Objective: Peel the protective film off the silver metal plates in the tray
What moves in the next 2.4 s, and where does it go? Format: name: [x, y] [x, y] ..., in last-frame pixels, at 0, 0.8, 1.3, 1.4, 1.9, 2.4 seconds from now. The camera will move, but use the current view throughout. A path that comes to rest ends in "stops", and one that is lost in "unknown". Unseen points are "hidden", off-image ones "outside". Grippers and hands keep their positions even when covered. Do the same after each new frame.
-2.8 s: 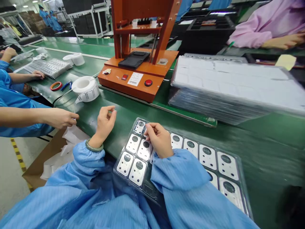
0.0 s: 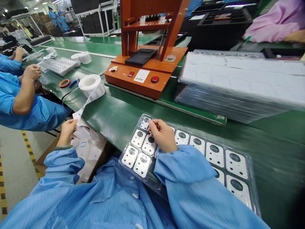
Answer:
white roll of adhesive stickers: [91, 87] [86, 92] [83, 96] [83, 96] [92, 89] [92, 89]

